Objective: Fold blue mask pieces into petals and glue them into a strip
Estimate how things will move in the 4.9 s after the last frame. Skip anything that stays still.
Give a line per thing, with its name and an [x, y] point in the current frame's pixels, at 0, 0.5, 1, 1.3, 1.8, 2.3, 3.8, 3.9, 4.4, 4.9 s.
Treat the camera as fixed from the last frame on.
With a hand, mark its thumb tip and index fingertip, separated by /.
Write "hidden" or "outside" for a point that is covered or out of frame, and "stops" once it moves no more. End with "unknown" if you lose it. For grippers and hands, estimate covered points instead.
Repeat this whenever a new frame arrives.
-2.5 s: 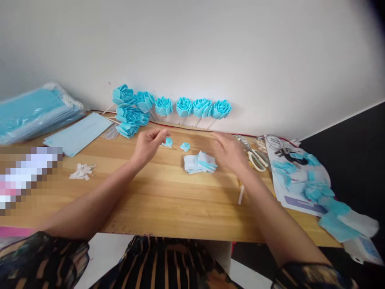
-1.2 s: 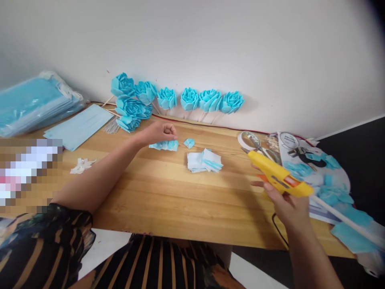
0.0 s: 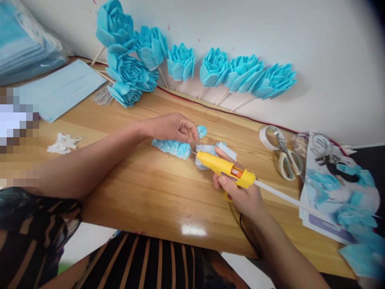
right hand: [215, 175]/[210, 153] [214, 174]/[210, 152] [212, 177]/[207, 155] [211, 177]/[206, 156] [210, 179]/[206, 154] [213, 182]/[205, 168] [214, 174]/[210, 155] [217, 174]/[211, 156] [213, 179]/[207, 160] [211, 180]/[207, 157]

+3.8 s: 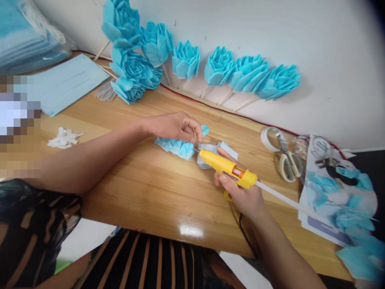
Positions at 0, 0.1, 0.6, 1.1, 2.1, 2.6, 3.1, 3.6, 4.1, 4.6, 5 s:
yellow hot glue gun: [230, 169] [234, 169] [229, 173] [228, 174] [280, 197] stops
strip of blue petals: [175, 147] [175, 146] [175, 144] [175, 144] [172, 135] [172, 135] [171, 136] [172, 144] [174, 147] [177, 150] [179, 150]
folded blue petal: [205, 131] [205, 131] [205, 131] [205, 131] [205, 131] [202, 131] [211, 146] [194, 163] [190, 165] [190, 163] [193, 160]
left hand: [199, 147]/[199, 144] [199, 146]/[198, 143] [199, 144]/[197, 141] [201, 142]/[198, 139] [191, 127]/[194, 127] [188, 131]/[196, 126] [188, 135]/[196, 128] [191, 145]/[201, 137] [193, 153]/[201, 143] [194, 152]/[206, 140] [196, 150]/[211, 136]
right hand: [216, 173]/[212, 154] [219, 173]/[213, 156] [215, 178]/[209, 159] [213, 179]/[209, 156] [290, 188]/[281, 169] [206, 127]/[204, 125] [217, 140]/[219, 131] [201, 156]/[199, 147] [196, 158]/[202, 142] [196, 155]/[204, 139] [199, 153]/[203, 137]

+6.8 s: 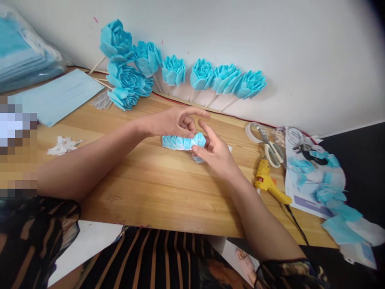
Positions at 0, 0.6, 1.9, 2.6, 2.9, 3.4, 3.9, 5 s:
strip of blue petals: [183, 142] [199, 132] [202, 121] [189, 130] [189, 130] [191, 135] [195, 126] [200, 134]
folded blue petal: [199, 141] [218, 132] hidden hidden hidden hidden hidden hidden
left hand: [198, 141]/[211, 121] [197, 108]/[202, 102] [209, 140]/[200, 140] [201, 147]/[186, 148] [196, 147]/[185, 148] [195, 146]/[185, 148] [197, 142]/[191, 140] [196, 136]/[195, 139]
right hand: [189, 146]/[196, 120] [207, 136]/[217, 108] [206, 138]/[214, 109] [206, 137]/[206, 116] [202, 142]/[203, 116] [203, 142]/[200, 118] [201, 142]/[202, 118] [199, 143]/[203, 117]

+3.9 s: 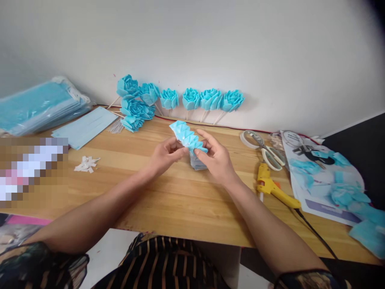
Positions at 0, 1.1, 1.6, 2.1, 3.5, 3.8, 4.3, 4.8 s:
strip of blue petals: [188, 137] [193, 143] [194, 151] [189, 159] [188, 143] [181, 137] [185, 142] [187, 142]
left hand: [190, 150]/[187, 149] [188, 144]/[189, 148] [191, 147]/[185, 156] [190, 146]/[181, 153] [181, 137]/[177, 145] [171, 130]/[168, 136] [177, 135]/[173, 140] [185, 145]/[181, 141]
right hand: [194, 150]/[195, 131] [193, 151]/[194, 130] [193, 151]/[193, 130] [190, 154]/[186, 137] unknown

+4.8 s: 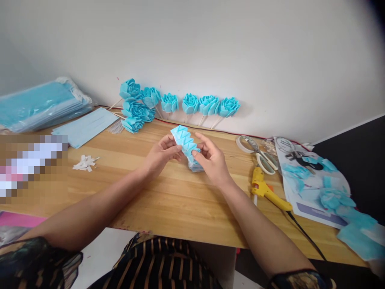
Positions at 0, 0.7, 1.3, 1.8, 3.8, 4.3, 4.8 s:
strip of blue petals: [186, 144] [189, 150] [191, 155] [186, 159] [168, 187] [168, 187] [168, 180]
left hand: [184, 146]/[180, 143] [187, 151]/[183, 145] [68, 135]/[56, 112] [41, 180]/outside unknown
right hand: [193, 151]/[193, 133] [193, 149]/[192, 134] [196, 147]/[193, 133] [189, 152]/[186, 138] [168, 181]/[158, 169] [167, 179]/[159, 168] [170, 174]/[162, 162]

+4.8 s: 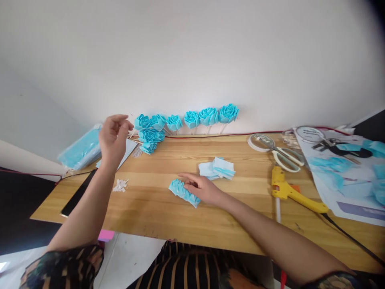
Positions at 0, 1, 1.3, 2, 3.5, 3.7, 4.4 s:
left hand: [125, 125]/[126, 119] [167, 146]/[172, 139] [165, 147]/[170, 138] [155, 158]/[157, 153] [186, 143]/[192, 133] [211, 143]/[221, 132] [203, 133]/[207, 116]

